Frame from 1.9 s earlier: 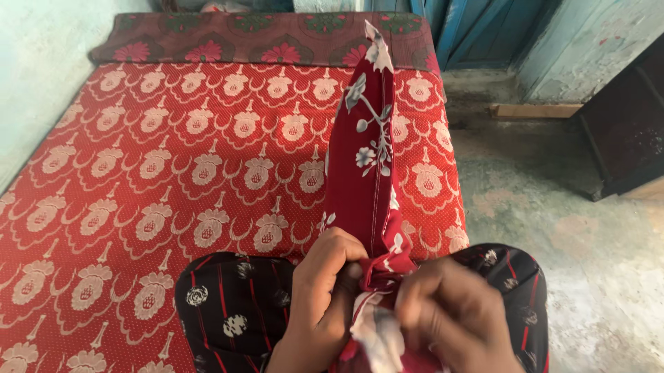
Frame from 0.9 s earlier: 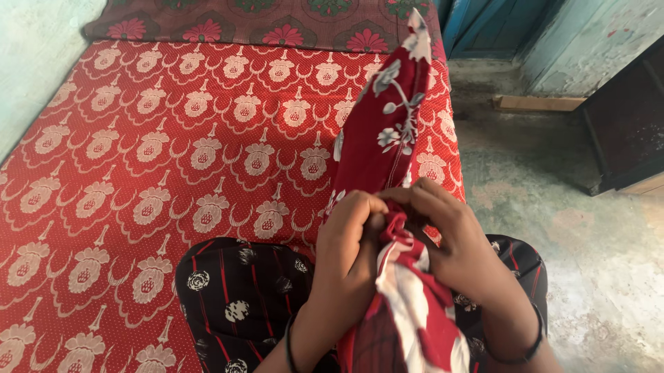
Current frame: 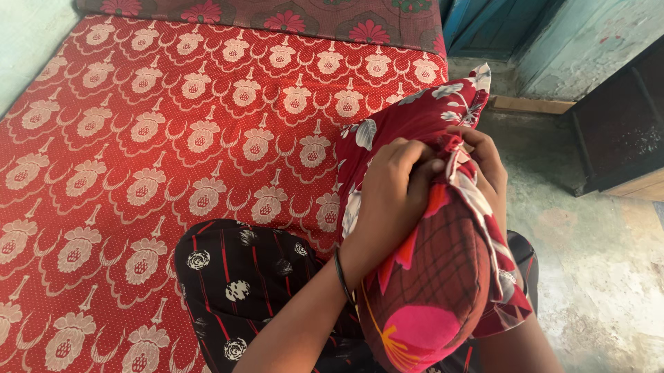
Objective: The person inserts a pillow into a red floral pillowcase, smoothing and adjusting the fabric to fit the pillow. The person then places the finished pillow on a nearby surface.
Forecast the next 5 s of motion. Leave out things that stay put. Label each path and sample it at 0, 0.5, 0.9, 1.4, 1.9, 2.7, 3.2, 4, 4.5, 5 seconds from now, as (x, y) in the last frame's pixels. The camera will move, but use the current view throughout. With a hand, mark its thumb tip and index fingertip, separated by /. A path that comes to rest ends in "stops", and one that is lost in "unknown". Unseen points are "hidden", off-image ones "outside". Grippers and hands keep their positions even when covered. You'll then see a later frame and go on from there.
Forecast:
red floral pillowcase: (415, 130) (401, 170) (380, 167) (281, 172) (257, 197) (251, 215) (245, 218) (243, 201) (241, 203) (321, 108)
brown plaid pillow with pink flowers: (425, 269) (426, 325) (392, 338) (237, 331) (254, 355) (258, 369) (267, 366) (260, 341) (269, 341) (317, 231)
left hand: (434, 160)/(427, 157) (426, 213)/(431, 221) (390, 236)/(389, 248) (118, 178)/(128, 178) (143, 267)/(145, 228) (114, 289)/(124, 284) (189, 318)/(166, 272) (235, 278)/(214, 249) (267, 265)/(271, 253) (291, 127)/(292, 84)
right hand: (459, 154)/(454, 133) (448, 198)/(445, 161) (395, 197)/(381, 170) (182, 206)/(179, 177) (207, 281)/(192, 241) (201, 326)/(191, 276) (250, 302)/(258, 293) (315, 268)/(308, 242) (325, 265)/(323, 242) (391, 64)/(391, 57)

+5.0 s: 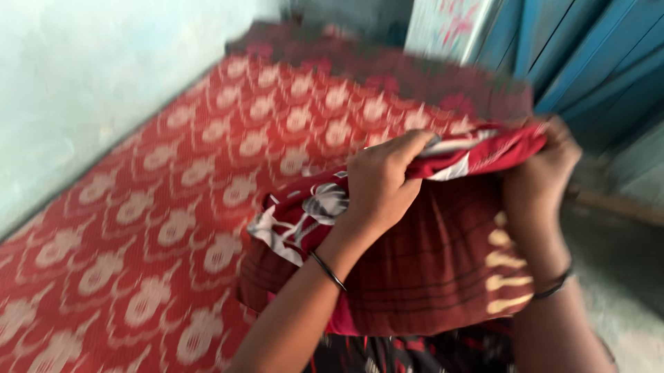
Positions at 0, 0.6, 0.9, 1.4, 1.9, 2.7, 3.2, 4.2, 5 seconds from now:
red floral pillowcase: (441, 157) (487, 215) (495, 227) (505, 219) (500, 213) (452, 227) (444, 224) (453, 248) (426, 231)
brown plaid pillow with pink flowers: (415, 259) (411, 305) (414, 298) (423, 301) (417, 308) (357, 302) (362, 297) (350, 286) (319, 270)
left hand: (414, 168)/(427, 136) (391, 222)/(383, 197) (390, 205)/(375, 220) (412, 210)/(391, 213) (405, 212)/(394, 198) (329, 202)/(326, 187) (321, 189)/(320, 177) (331, 174)/(333, 165) (286, 193)/(280, 180)
right hand: (510, 132)/(511, 127) (427, 216)/(437, 190) (437, 212)/(456, 186) (450, 210)/(454, 205) (419, 197)/(429, 201) (395, 251)/(399, 250) (435, 288)/(434, 276) (375, 241)/(385, 227) (339, 240)/(343, 224)

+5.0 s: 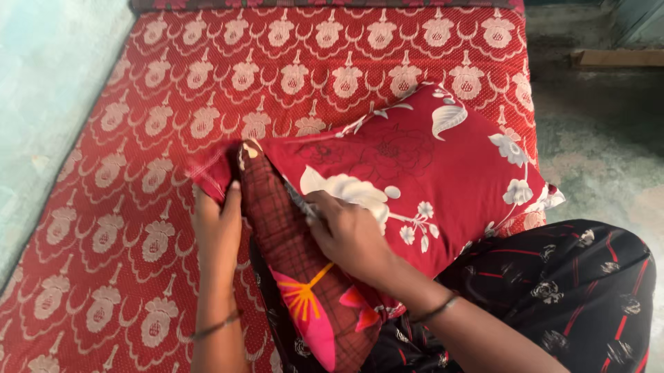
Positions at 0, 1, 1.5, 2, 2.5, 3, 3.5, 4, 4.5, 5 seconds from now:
red floral pillowcase: (410, 181) (421, 199) (382, 210) (382, 206) (409, 197) (414, 178) (421, 160) (415, 162) (412, 169) (413, 187)
brown plaid pillow with pink flowers: (301, 259) (297, 263) (222, 222) (224, 212) (245, 197) (287, 178) (320, 179) (326, 187) (318, 191) (292, 195)
left hand: (235, 183)/(224, 168) (299, 183)/(305, 175) (265, 232)/(273, 228) (284, 270)/(263, 263) (322, 229)/(306, 223) (382, 227)/(382, 222) (415, 235)/(406, 221) (401, 233)/(371, 250) (395, 249)/(395, 240) (370, 244)/(373, 237)
right hand: (313, 221)/(313, 201) (342, 218)/(339, 205) (286, 277)/(296, 247) (297, 243)/(305, 259) (319, 204)/(332, 219) (403, 199)/(400, 205) (409, 188)/(410, 165) (416, 186)/(415, 172) (409, 196)/(407, 180) (410, 233)/(405, 211)

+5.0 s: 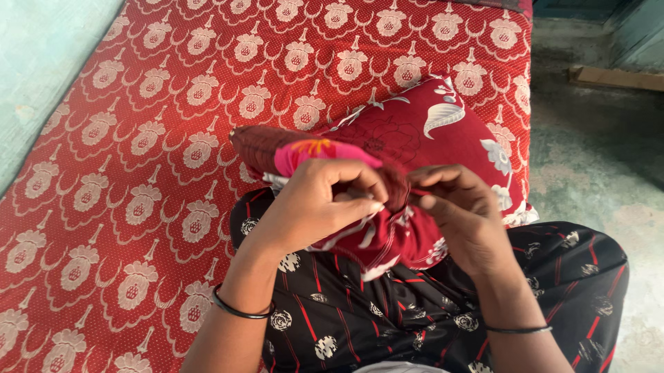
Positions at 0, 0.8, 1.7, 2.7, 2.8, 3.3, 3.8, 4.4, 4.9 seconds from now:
red floral pillowcase: (425, 155) (411, 179) (422, 205) (410, 196) (408, 196) (400, 197) (394, 209) (435, 97) (447, 11)
brown plaid pillow with pink flowers: (306, 152) (278, 161) (277, 177) hidden hidden hidden hidden hidden hidden
left hand: (378, 205)/(381, 200) (339, 235)/(329, 217) (398, 247)/(363, 229) (299, 139)/(277, 141) (309, 134)/(297, 134) (307, 155)/(299, 150) (322, 174)/(309, 167) (457, 30)/outside (304, 25)/(304, 29)
right hand: (416, 200)/(414, 180) (371, 233)/(372, 250) (466, 243)/(465, 254) (466, 173)/(455, 178) (462, 190)/(451, 192) (402, 242)/(404, 245) (397, 235)/(402, 213) (556, 21)/outside (519, 44)/(516, 28)

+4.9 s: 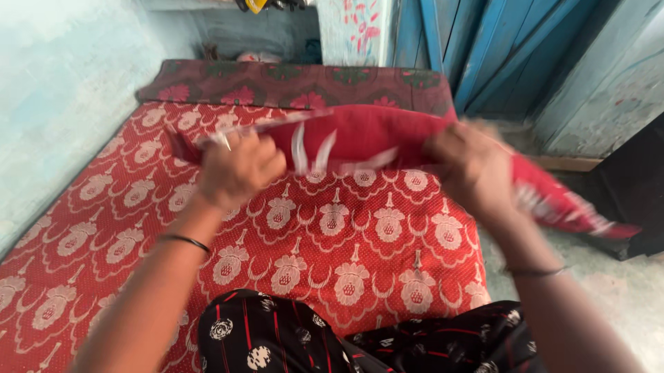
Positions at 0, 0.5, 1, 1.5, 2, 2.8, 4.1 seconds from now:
red floral pillowcase: (379, 143) (365, 216) (371, 215) (357, 225) (356, 213) (345, 196) (353, 200)
left hand: (266, 158)/(265, 162) (320, 227)/(313, 226) (315, 182)/(300, 169) (288, 154)/(280, 167) (288, 149)/(277, 159) (273, 122)/(273, 118) (273, 167)/(277, 176)
right hand: (442, 162)/(435, 152) (369, 240)/(365, 234) (421, 193)/(429, 175) (344, 154)/(355, 157) (346, 144)/(351, 150) (303, 122)/(304, 126) (303, 134)/(306, 137)

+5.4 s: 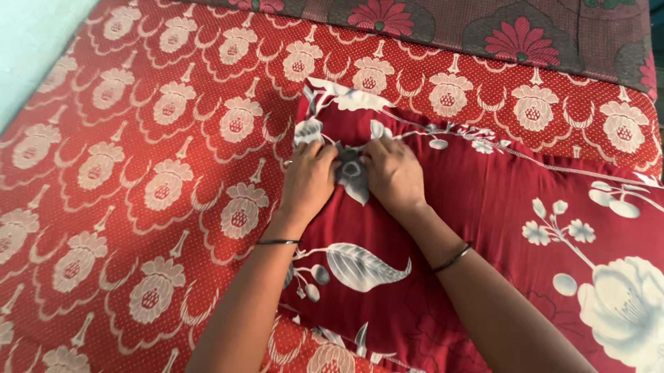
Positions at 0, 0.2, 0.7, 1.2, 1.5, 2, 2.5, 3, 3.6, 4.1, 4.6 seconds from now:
red floral pillowcase: (467, 238) (466, 239) (478, 243) (474, 247) (479, 255) (464, 260) (452, 260) (463, 256) (455, 248) (464, 235) (492, 269)
left hand: (333, 164)/(335, 155) (299, 162)/(294, 145) (449, 178)/(414, 130) (482, 168)/(442, 121) (537, 194)/(503, 138) (609, 244)/(578, 172) (594, 245)/(569, 179) (595, 242)/(573, 179) (588, 236)/(564, 177) (614, 275)/(600, 213) (304, 217)/(266, 202)
right hand: (362, 156)/(368, 152) (358, 185)/(356, 177) (483, 111)/(479, 108) (524, 147)/(521, 145) (553, 128)/(553, 126) (609, 166)/(611, 168) (638, 177)/(629, 180) outside outside/(659, 270) outside (465, 281)/(495, 232)

